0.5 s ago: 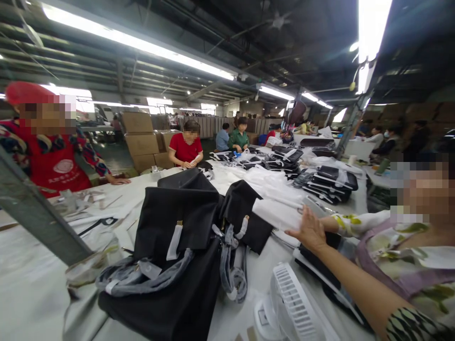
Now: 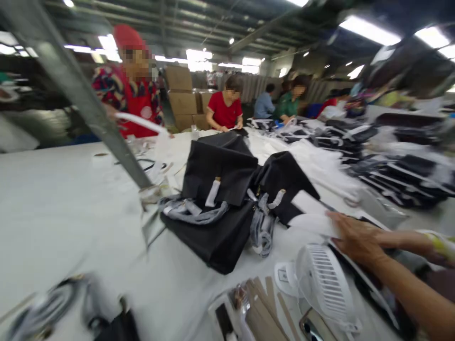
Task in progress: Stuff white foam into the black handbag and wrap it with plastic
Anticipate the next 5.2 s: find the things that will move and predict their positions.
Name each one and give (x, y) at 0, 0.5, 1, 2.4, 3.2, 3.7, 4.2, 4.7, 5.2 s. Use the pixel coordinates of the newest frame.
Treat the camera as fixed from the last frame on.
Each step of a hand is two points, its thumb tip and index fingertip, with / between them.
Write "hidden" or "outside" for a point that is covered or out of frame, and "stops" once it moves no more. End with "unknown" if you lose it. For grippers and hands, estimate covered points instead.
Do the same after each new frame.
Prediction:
white foam piece: (313, 224) (233, 198) (175, 274) outside outside (177, 308) (148, 320) (173, 315) (170, 307)
white foam piece: (310, 205) (220, 210) (182, 260) (162, 273) stops
right hand: (323, 233)/(319, 211) (195, 251)/(196, 236) (159, 278)/(166, 288) (181, 326)/(157, 333) outside/(163, 336) (175, 310)/(183, 308) outside outside outside/(168, 339)

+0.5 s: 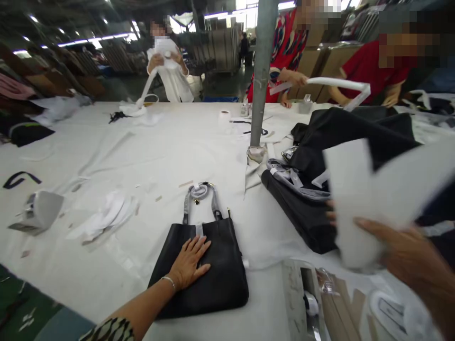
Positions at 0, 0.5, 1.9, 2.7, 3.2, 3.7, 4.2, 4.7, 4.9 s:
white foam piece: (402, 189) (271, 220) (265, 272) (241, 253) (267, 242) (244, 233) (261, 243) (261, 237) (257, 233)
white foam piece: (352, 194) (275, 214) (257, 213) stops
left hand: (208, 266)/(211, 243) (207, 265)/(209, 243) (207, 264)/(210, 244) (206, 263)/(210, 243) (206, 263)/(210, 242) (204, 257)/(210, 242) (210, 247)/(213, 240) (230, 249)/(243, 248) (230, 247)/(235, 252)
right hand: (324, 215)/(316, 204) (263, 215)/(265, 224) (270, 254)/(253, 245) (250, 259)/(251, 249) (267, 242)/(270, 245) (244, 255)/(247, 252) (257, 257)/(257, 261) (261, 255)/(258, 254) (261, 253)/(259, 249)

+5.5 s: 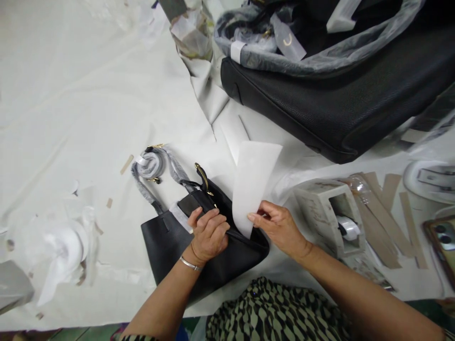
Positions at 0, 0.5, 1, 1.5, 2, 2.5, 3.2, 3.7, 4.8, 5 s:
black handbag: (203, 245) (202, 246) (201, 246) (199, 245) (175, 282) stops
white foam piece: (252, 184) (227, 203) (223, 204) (224, 198) (226, 206) (225, 200) (222, 202) (213, 207) (207, 223) (206, 222)
left hand: (220, 225)/(228, 228) (220, 226)/(227, 228) (223, 225)/(230, 226) (226, 226)/(233, 224) (234, 213)/(235, 198) (219, 187)/(218, 184) (206, 188)/(204, 186) (195, 194)/(192, 192) (205, 215)/(205, 200) (176, 217)/(185, 202)
right hand: (249, 214)/(256, 220) (248, 224)/(256, 231) (248, 231)/(243, 224) (248, 226)/(243, 226) (249, 224)/(239, 216) (247, 230)/(244, 226) (249, 231)/(242, 233) (240, 234)/(230, 225) (225, 240)/(215, 236) unknown

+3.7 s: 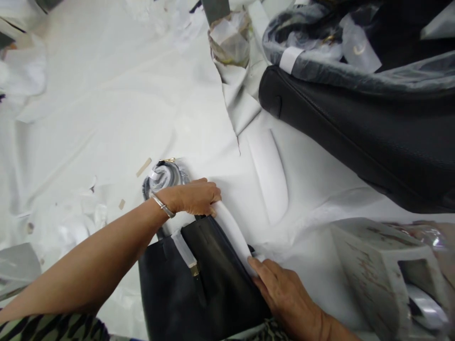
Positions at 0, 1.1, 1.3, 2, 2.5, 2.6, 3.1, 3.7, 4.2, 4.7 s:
white foam piece: (234, 235) (228, 258) (227, 255) (223, 245) (220, 240) (232, 249) (228, 246) (220, 239) stops
white foam piece: (269, 175) (269, 175) (269, 175) (269, 175) (269, 175) (269, 175) (269, 175) (269, 175) (270, 171) (224, 238)
left hand: (212, 213)/(209, 210) (224, 246)/(225, 225) (189, 237)/(201, 221) (175, 220)/(176, 198) (231, 236)/(228, 231) (228, 232)/(224, 229) (228, 234)/(231, 225) (233, 297)/(221, 267) (235, 299)/(223, 268) (230, 306)/(217, 275)
right hand: (262, 274)/(250, 259) (244, 279)/(233, 272) unknown

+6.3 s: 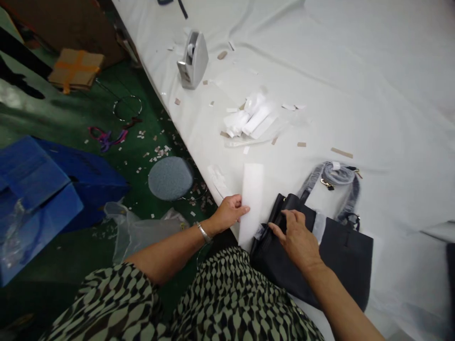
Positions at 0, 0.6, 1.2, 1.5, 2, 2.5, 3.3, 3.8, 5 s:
black handbag: (316, 251) (317, 257) (321, 260) (319, 256) (316, 254) (317, 256) (321, 263) stops
white foam piece: (251, 204) (257, 202) (278, 211) (281, 216) (277, 222) (272, 224) (275, 212) stops
translucent plastic strip: (219, 183) (219, 183) (219, 183) (219, 183) (219, 183) (219, 183) (231, 206) (230, 207) (325, 255)
left hand: (252, 209)/(249, 209) (258, 211)/(252, 213) (273, 223)/(264, 224) (274, 226)/(268, 226) (275, 233)/(270, 229) (271, 230)/(271, 223) (230, 195)/(223, 191) (231, 186)/(222, 178) (361, 273)/(355, 274)
right hand: (273, 224)/(281, 213) (283, 232)/(296, 227) (284, 235)/(297, 229) (283, 234)/(296, 229) (283, 234)/(296, 227) (276, 228)/(284, 220) (275, 243)/(269, 228) (275, 244)/(270, 228) unknown

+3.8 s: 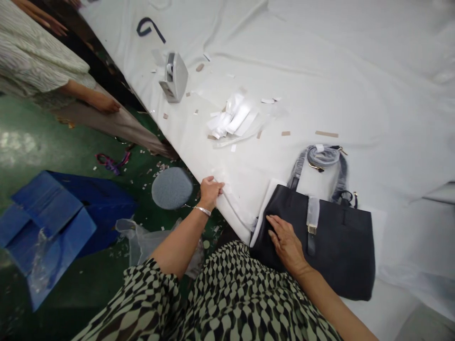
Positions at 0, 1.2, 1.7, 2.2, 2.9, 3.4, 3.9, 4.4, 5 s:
translucent plastic strip: (231, 205) (375, 248) (360, 253) (394, 253) (367, 236) (369, 250) (381, 268) (393, 269) (361, 258)
left hand: (224, 183)/(215, 177) (353, 243)/(349, 246) (359, 256)/(353, 256) (315, 232)/(325, 231) (274, 235)/(282, 232) (273, 235)/(284, 233) (273, 232)/(285, 229) (270, 231)/(282, 226) (273, 231)/(283, 231)

